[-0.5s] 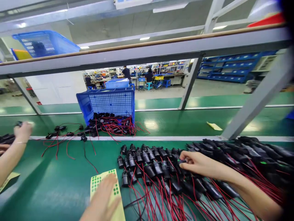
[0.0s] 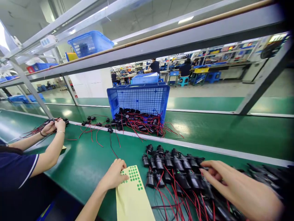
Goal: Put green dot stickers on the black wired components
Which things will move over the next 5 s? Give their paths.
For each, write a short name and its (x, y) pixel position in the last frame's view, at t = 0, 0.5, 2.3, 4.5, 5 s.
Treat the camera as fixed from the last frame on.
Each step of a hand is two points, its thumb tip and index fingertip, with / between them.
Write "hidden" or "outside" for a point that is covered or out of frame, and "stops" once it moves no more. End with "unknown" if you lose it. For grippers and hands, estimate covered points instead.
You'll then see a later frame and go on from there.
yellow sheet of green dot stickers: (133, 196) (143, 198) (131, 189) stops
black wired component: hidden hidden (127, 111) (166, 190) (160, 180)
left hand: (127, 178)/(126, 172) (145, 185)/(144, 180) (132, 109)/(132, 109) (169, 193)/(165, 183) (166, 191)/(159, 172)
right hand: (194, 172)/(194, 169) (148, 175)/(145, 179) unknown

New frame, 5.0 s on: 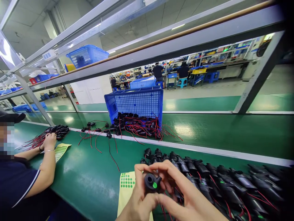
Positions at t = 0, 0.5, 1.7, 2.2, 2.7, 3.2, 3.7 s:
yellow sheet of green dot stickers: (128, 196) (128, 196) (128, 196) (128, 196) (128, 196) (128, 196) (135, 206)
black wired component: (152, 183) (152, 182) (153, 184) (152, 184) (161, 178) (229, 183) (195, 169)
green dot sticker: (155, 185) (154, 187) hidden hidden (164, 182) hidden hidden
left hand: (159, 195)/(152, 176) (150, 190)/(156, 175) (153, 192)/(158, 180) (152, 194)/(154, 179) (145, 179)/(148, 164) (126, 183)/(125, 173) (132, 180)/(129, 176)
right hand: (159, 188)/(148, 172) (160, 185)/(150, 170) (162, 187)/(153, 177) (160, 184)/(150, 176) (170, 179)/(162, 169) (225, 181)/(230, 184) (190, 177)/(190, 177)

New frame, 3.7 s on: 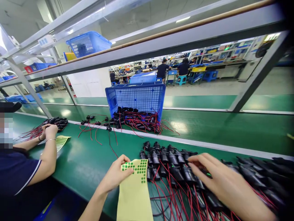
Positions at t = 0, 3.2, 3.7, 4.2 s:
yellow sheet of green dot stickers: (135, 192) hidden (142, 184) (142, 184)
bunch of black wired components: (129, 123) (134, 117) (130, 121) (124, 121)
left hand: (133, 169)/(130, 166) (133, 125)/(133, 122) (131, 127)/(131, 123) (134, 119)/(133, 117)

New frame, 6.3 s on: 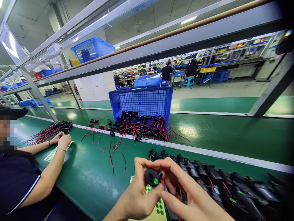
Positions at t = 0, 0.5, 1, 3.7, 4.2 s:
yellow sheet of green dot stickers: (152, 209) (152, 209) (152, 209) (157, 207) (148, 207)
left hand: (164, 188)/(155, 170) (155, 196)/(158, 166) (155, 184)/(164, 170) (161, 188)/(159, 184) (152, 194)/(156, 186)
right hand: (160, 182)/(149, 166) (162, 182)/(157, 170) (161, 180)/(158, 172) unknown

